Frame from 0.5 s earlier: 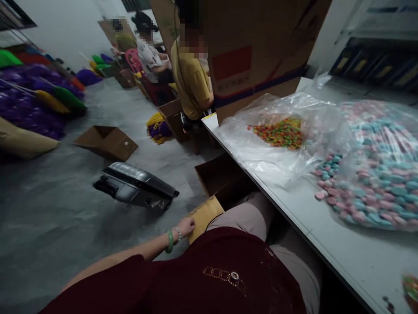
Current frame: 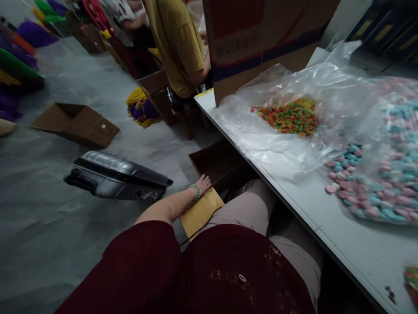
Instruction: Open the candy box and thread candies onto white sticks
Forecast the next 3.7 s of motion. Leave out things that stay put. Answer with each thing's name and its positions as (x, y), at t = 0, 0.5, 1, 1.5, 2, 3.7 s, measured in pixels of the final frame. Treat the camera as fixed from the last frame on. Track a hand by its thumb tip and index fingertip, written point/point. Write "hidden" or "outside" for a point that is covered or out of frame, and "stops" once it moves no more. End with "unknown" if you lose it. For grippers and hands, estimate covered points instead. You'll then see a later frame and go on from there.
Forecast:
open brown cardboard box: (217, 164) (208, 167) (199, 167) (201, 165) (200, 163) (222, 170)
left hand: (208, 186)/(211, 187) (195, 200)/(198, 198) (185, 162)/(181, 158) (179, 158)/(178, 159) unknown

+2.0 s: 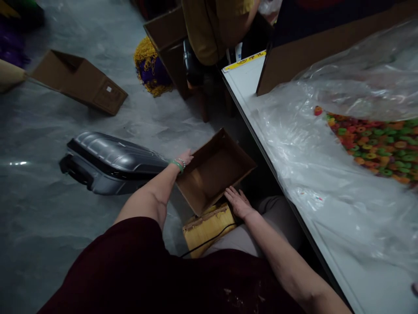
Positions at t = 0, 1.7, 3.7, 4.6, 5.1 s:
open brown cardboard box: (216, 171) (251, 223) hidden hidden hidden
right hand: (234, 207)/(224, 194) outside unknown

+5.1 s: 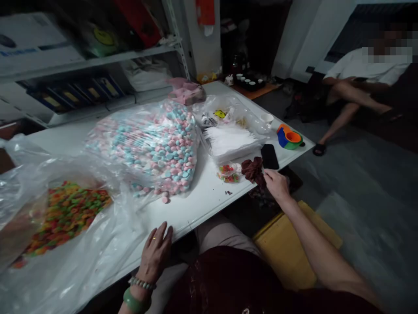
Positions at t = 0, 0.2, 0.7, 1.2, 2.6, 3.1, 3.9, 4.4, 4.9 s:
bunch of white sticks: hidden hidden hidden hidden (243, 105) (204, 169) (202, 161) (201, 157) (215, 169)
left hand: (165, 239)/(172, 229) (171, 241)/(177, 230) (167, 243)/(174, 230) (166, 242)/(172, 231) (161, 244)/(168, 232) (167, 195)/(167, 186) (204, 165)/(203, 161) (167, 228)/(173, 223) (147, 243)/(151, 230)
right hand: (265, 176)/(261, 173) (237, 176)/(232, 177) (230, 180)/(223, 176) (253, 171)/(251, 172) (235, 116)/(237, 111) (195, 180)/(198, 180) (200, 183)/(200, 181) (207, 162)/(208, 159) (213, 174)/(220, 173)

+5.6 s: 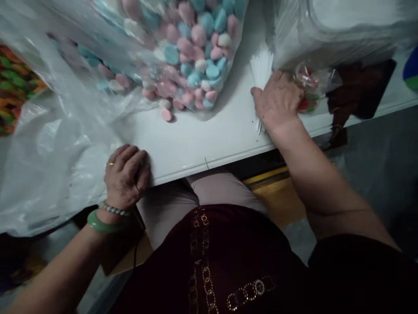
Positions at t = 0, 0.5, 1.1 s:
bunch of white sticks: (262, 83) (262, 87) (262, 93)

